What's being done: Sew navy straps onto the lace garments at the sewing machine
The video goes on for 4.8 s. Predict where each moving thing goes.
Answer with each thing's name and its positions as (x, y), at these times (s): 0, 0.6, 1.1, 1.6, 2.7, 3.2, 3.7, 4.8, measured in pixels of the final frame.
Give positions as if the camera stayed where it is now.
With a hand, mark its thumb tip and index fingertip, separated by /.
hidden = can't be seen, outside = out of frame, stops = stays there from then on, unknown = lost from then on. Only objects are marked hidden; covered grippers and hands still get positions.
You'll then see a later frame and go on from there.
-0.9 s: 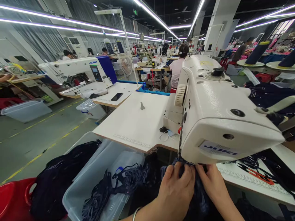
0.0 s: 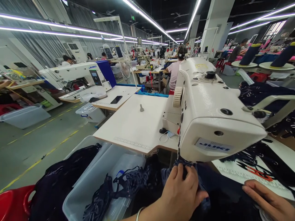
navy lace garment: (214, 193) (191, 174) (193, 170) (193, 169) (190, 168) stops
left hand: (210, 196)/(195, 168) (165, 170)/(171, 159) (181, 180)/(191, 172) (181, 180)/(191, 172) (185, 179)/(191, 171) (175, 177)/(185, 166) (173, 173)/(181, 164) (182, 176)/(189, 169)
right hand: (244, 190)/(245, 187) (212, 171)/(209, 167) (201, 170)/(199, 163) (197, 169)/(189, 158) (196, 164)/(191, 168) (196, 165)/(193, 171) (196, 164)/(191, 169) (195, 163)/(191, 168)

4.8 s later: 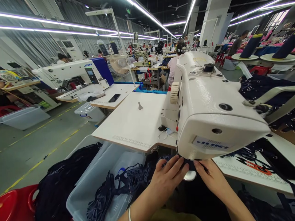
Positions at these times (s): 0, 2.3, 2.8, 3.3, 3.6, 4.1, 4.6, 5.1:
navy lace garment: (189, 166) (193, 186) (174, 193) (187, 201) (188, 204) (191, 209) (192, 208) (193, 207)
left hand: (181, 174)/(188, 167) (152, 178)/(146, 185) (121, 164)/(119, 166) (175, 174)/(173, 178) (184, 183)/(185, 189) (184, 195)/(189, 196) (184, 189)/(188, 188) (185, 190)/(188, 189)

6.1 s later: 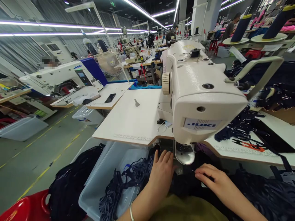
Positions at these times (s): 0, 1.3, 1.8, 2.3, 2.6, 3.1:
navy lace garment: (187, 181) (198, 183) (200, 179) (190, 159) (191, 162) (193, 159)
left hand: (178, 167)/(182, 164) (193, 180)/(194, 177) (195, 181)/(194, 180) (183, 157)/(187, 151) (187, 171)/(193, 160) (191, 163)/(190, 153)
right hand: (196, 174)/(194, 178) (200, 182)/(200, 185) (200, 180)/(201, 184) (190, 151)/(189, 151) (190, 148)/(190, 144) (191, 139)/(186, 138)

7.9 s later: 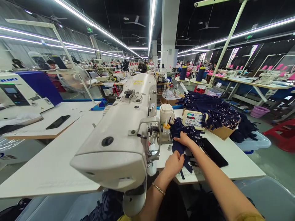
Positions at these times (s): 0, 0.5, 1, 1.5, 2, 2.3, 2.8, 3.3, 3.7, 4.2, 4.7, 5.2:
bundle of navy straps: (183, 139) (183, 142) (184, 138) (186, 141) (184, 142) (185, 150) stops
yellow rubber band: hidden hidden hidden hidden hidden (168, 200) (167, 195) (171, 120) hidden hidden hidden hidden
left hand: (186, 159)/(182, 155) (183, 174)/(183, 177) (182, 183)/(181, 187) (175, 199)/(177, 202) (172, 207)/(171, 209) (166, 201)/(165, 199) (165, 203)/(164, 199) (162, 210)/(160, 210) (157, 214)/(155, 215) outside outside (132, 202)/(136, 197)
right hand: (175, 136)/(177, 133) (177, 135)/(179, 133) (176, 156)/(171, 151) (175, 153)/(174, 149) (181, 170)/(171, 167) (180, 180)/(168, 171) (169, 189)/(171, 194) (164, 120)/(165, 121) (178, 131)/(177, 131) (215, 208)/(215, 209) outside outside

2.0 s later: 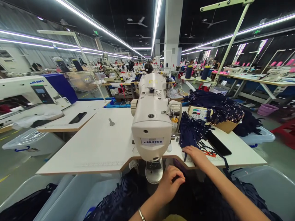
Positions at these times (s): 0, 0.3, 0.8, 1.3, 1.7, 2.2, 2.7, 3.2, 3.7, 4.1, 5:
navy lace garment: hidden hidden hidden hidden hidden (230, 204) (233, 198) (196, 210) (182, 202) (176, 194) (170, 189)
yellow rubber band: hidden (180, 173) (179, 171) (179, 113) hidden hidden hidden hidden hidden hidden hidden
left hand: (184, 178)/(182, 180) (179, 173)/(177, 173) (178, 174)/(176, 173) (174, 184)/(172, 185) (170, 186)/(168, 189) (179, 194)/(175, 196) (189, 197)/(196, 210) (149, 177)/(151, 175) (149, 201)/(154, 193) (160, 199)/(166, 190) (153, 189)/(157, 177)
right hand: (189, 156)/(180, 153) (189, 161)/(178, 154) (180, 166)/(182, 170) (173, 113)/(174, 114) (185, 123)/(185, 123) (219, 187)/(219, 189) (246, 201)/(239, 200) (172, 220)/(173, 215) (156, 211)/(153, 207) (165, 193)/(163, 189) (169, 170)/(169, 172)

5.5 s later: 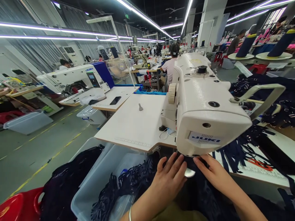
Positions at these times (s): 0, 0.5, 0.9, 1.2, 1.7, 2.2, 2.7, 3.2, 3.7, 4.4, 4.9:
navy lace garment: (205, 190) (204, 189) (204, 189) (205, 190) (204, 190) (203, 189) (201, 186) (203, 189) (196, 186) stops
left hand: (185, 177)/(186, 165) (188, 178)/(188, 166) (188, 178)/(189, 165) (188, 177)/(189, 164) (189, 178)/(189, 164) (188, 177)/(189, 164) (190, 177)/(185, 163) (190, 175)/(188, 163) (148, 158)/(155, 158) (183, 180)/(190, 168) (180, 176)/(187, 164)
right hand: (194, 159)/(192, 160) (196, 160)/(189, 157) (194, 158)/(190, 160) (194, 158)/(192, 163) (195, 158)/(193, 164) (194, 159)/(194, 165) (194, 158)/(194, 165) (200, 168)/(199, 169) (209, 172)/(207, 172) (196, 155)/(196, 157) (195, 155)/(195, 156)

